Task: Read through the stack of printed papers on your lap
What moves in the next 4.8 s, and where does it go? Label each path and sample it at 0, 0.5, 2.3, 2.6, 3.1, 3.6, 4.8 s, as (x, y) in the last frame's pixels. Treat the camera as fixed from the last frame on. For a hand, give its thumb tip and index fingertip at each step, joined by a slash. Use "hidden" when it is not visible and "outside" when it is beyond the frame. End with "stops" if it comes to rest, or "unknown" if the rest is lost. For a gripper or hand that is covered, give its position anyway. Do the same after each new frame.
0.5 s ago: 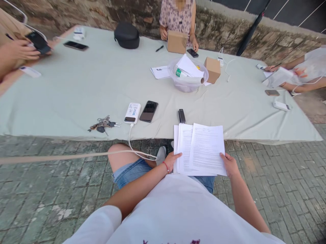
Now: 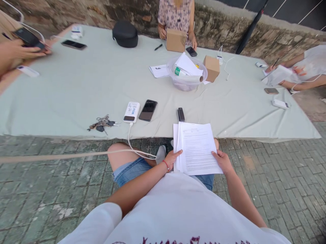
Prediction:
stack of printed white papers: (197, 148) (200, 152) (194, 117) (191, 118) (190, 144) (191, 147) (192, 149)
left hand: (184, 151)/(183, 150) (192, 157)/(192, 153) (181, 125)/(178, 120) (181, 126)/(180, 124) (178, 135)/(181, 138) (179, 139)/(181, 142) (179, 123)/(179, 124)
right hand: (211, 152)/(210, 152) (212, 150)/(212, 148) (192, 126)/(195, 115) (197, 128)/(196, 123) (202, 144)/(198, 144) unknown

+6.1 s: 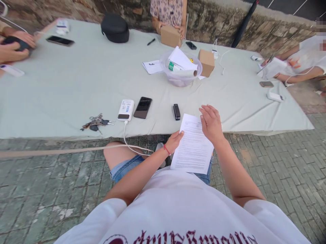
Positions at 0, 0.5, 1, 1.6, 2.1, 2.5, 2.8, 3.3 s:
stack of printed white papers: (194, 145) (194, 147) (193, 147) (189, 146) (191, 140) (193, 138) (192, 136) (190, 138)
left hand: (185, 131)/(190, 132) (187, 132)/(192, 136) (184, 135)/(185, 139) (178, 136)/(178, 140) (180, 141)/(180, 145) (182, 140)/(182, 143) (181, 140)/(182, 143) (178, 142)/(178, 144)
right hand: (203, 117)/(198, 110) (195, 120)/(191, 116) (191, 119)/(190, 123) (185, 122)/(184, 125) (185, 117)/(184, 120) (185, 115)/(184, 118) (186, 112)/(185, 114) (176, 113)/(179, 115)

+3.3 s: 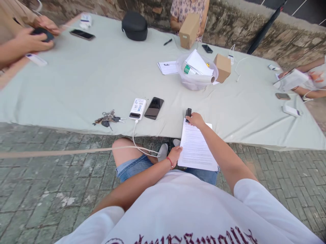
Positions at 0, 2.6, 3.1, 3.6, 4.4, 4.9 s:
stack of printed white papers: (198, 145) (200, 150) (199, 152) (201, 152) (200, 149) (206, 148)
right hand: (186, 117)/(188, 119) (209, 158)/(208, 154) (210, 160)/(208, 156) (212, 160)/(211, 157) (206, 159)/(205, 152) (209, 162)/(210, 153)

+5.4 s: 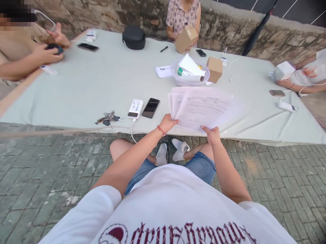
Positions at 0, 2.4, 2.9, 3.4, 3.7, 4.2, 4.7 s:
stack of printed white papers: (200, 110) (188, 143) (194, 141) (192, 139) (193, 139) (193, 140) (189, 143)
right hand: (201, 126)/(204, 119) (201, 148)/(198, 150) (209, 147)/(205, 146) (207, 147)/(204, 146) (209, 146)/(206, 143) (209, 146)/(207, 143) (203, 144)/(202, 145)

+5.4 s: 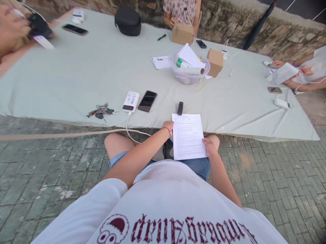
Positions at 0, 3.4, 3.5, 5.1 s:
stack of printed white papers: (188, 136) (188, 139) (188, 139) (200, 139)
right hand: (201, 138)/(201, 139) (199, 141)/(204, 135) (198, 141)/(200, 137) (211, 143)/(209, 142)

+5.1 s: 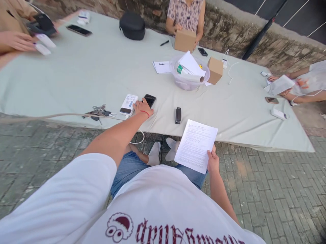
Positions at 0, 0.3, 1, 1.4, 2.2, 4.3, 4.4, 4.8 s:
stack of printed white papers: (197, 146) (196, 146) (196, 146) (198, 143) (190, 148) stops
left hand: (153, 110)/(142, 98) (154, 106)/(142, 97) (156, 106)/(142, 96) (182, 139)/(181, 137) (178, 150)/(175, 150) unknown
right hand: (208, 151)/(206, 149) (207, 150)/(205, 149) (207, 150)/(205, 148) (209, 150)/(209, 145) (199, 153)/(200, 148) (204, 157)/(204, 156) (205, 157)/(205, 156) (201, 158)/(201, 155)

